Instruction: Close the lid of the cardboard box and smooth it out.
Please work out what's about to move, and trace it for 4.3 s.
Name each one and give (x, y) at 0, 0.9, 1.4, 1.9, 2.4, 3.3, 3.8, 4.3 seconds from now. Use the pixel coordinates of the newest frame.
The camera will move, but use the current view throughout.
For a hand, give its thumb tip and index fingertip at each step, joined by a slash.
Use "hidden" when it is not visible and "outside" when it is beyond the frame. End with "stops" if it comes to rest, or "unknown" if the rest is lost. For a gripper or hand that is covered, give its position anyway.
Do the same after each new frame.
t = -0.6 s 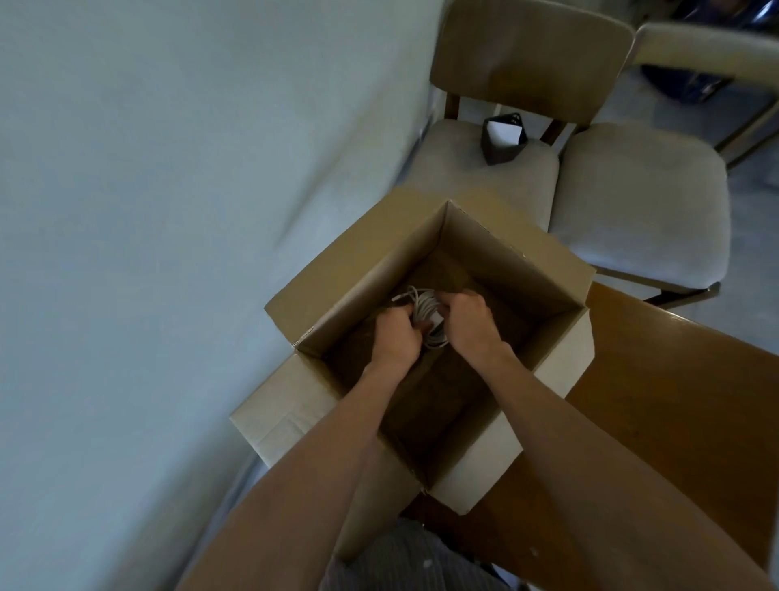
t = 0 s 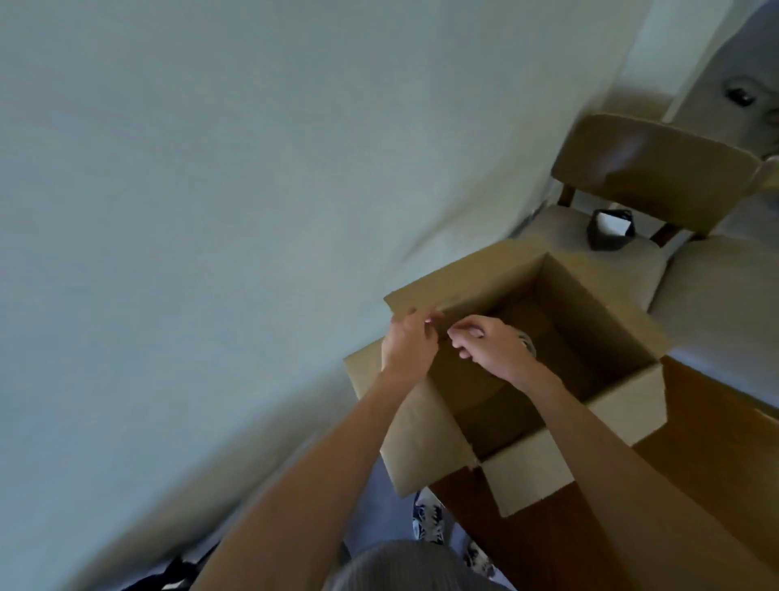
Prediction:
brown cardboard box: (526, 356) (529, 368) (521, 361) (510, 356) (509, 352) (523, 366) (553, 388) (573, 393)
left hand: (427, 326)/(441, 315) (462, 315)/(453, 297) (462, 319)/(453, 298) (456, 328)/(448, 302) (442, 322)/(417, 309) (486, 355)/(480, 323) (530, 375)/(510, 309) (552, 384)/(534, 310)
right hand: (450, 329)/(447, 335) (612, 326)/(608, 330) (643, 338)/(694, 337) (549, 363)/(543, 345) (490, 363)/(520, 311) (535, 369)/(570, 335) (639, 374)/(678, 411) (720, 383)/(772, 379)

